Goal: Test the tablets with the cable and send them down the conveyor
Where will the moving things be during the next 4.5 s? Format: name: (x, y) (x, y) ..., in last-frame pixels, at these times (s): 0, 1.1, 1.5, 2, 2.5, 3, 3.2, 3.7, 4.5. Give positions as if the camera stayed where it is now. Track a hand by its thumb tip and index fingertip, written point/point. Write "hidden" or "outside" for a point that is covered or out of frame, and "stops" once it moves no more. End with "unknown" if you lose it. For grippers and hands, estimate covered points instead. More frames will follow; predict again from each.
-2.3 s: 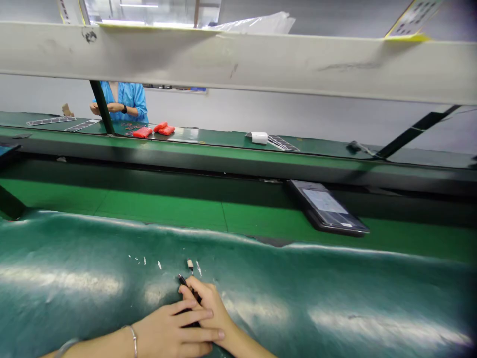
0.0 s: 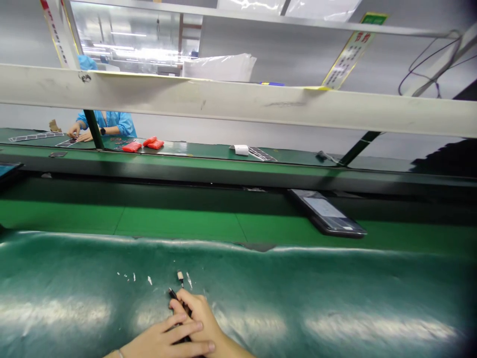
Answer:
pair of black USB cables: (181, 300) (185, 297) (188, 292) stops
left hand: outside/(209, 351) outside (189, 343)/(206, 336) (190, 348)/(207, 344) (190, 348)/(204, 340) (190, 351)/(207, 345) stops

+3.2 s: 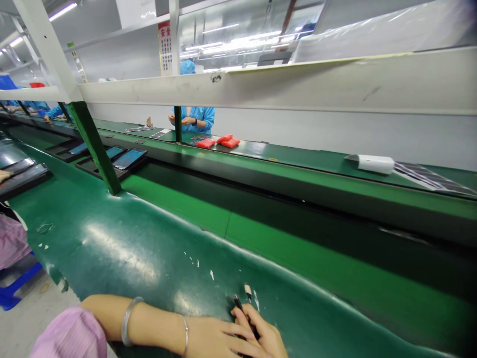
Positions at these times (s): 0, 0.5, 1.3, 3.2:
left hand: outside outside outside (185, 214)/(191, 211)
right hand: (233, 314)/(236, 327) (233, 314)/(235, 327) (234, 313)/(237, 327) (233, 304)/(228, 313)

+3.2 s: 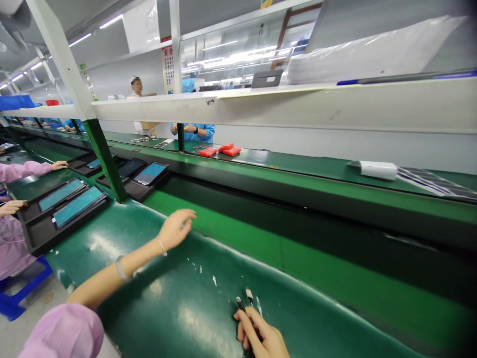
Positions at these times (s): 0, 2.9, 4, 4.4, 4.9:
pair of black USB cables: (247, 323) (244, 338) (244, 356) (243, 355) (239, 349)
black tray with two tablets: (64, 211) (97, 230) (142, 337) (160, 325) (151, 305)
left hand: (189, 222)/(194, 219) (64, 251)/(63, 250) (73, 327)/(81, 289) (106, 316)/(120, 299) outside
right hand: (237, 314)/(233, 324) (241, 307)/(236, 316) (256, 289)/(250, 296) (256, 292)/(250, 299) (251, 290)/(245, 298)

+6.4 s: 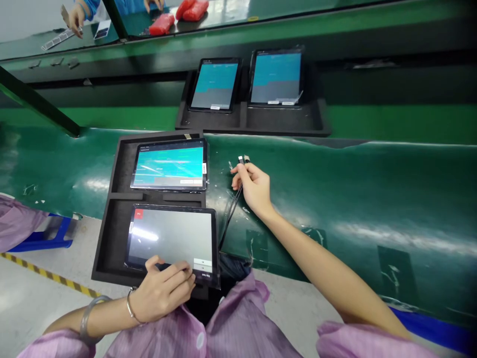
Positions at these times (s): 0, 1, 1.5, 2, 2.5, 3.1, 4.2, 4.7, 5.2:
left hand: (188, 280)/(191, 281) (183, 279)/(192, 281) (186, 276)/(192, 280) (192, 277)/(191, 280) (187, 280)/(191, 282) (173, 259)/(179, 255) (139, 176)/(152, 169) (165, 171)/(179, 166) (186, 184)/(191, 177)

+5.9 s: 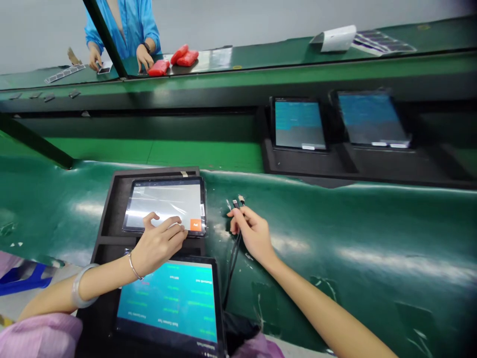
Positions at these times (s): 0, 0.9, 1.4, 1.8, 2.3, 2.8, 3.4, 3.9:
left hand: (182, 232)/(185, 234) (176, 231)/(184, 229) (124, 234)/(127, 221) (118, 225)/(122, 213) (125, 214)/(134, 204) (128, 215)/(136, 204) (128, 214)/(135, 204) (128, 214)/(137, 207)

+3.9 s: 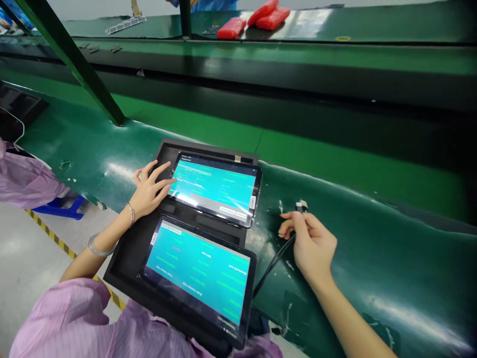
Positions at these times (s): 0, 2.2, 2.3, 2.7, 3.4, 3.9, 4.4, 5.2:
pale yellow sticker sheet: hidden hidden hidden hidden hidden (326, 284) outside outside

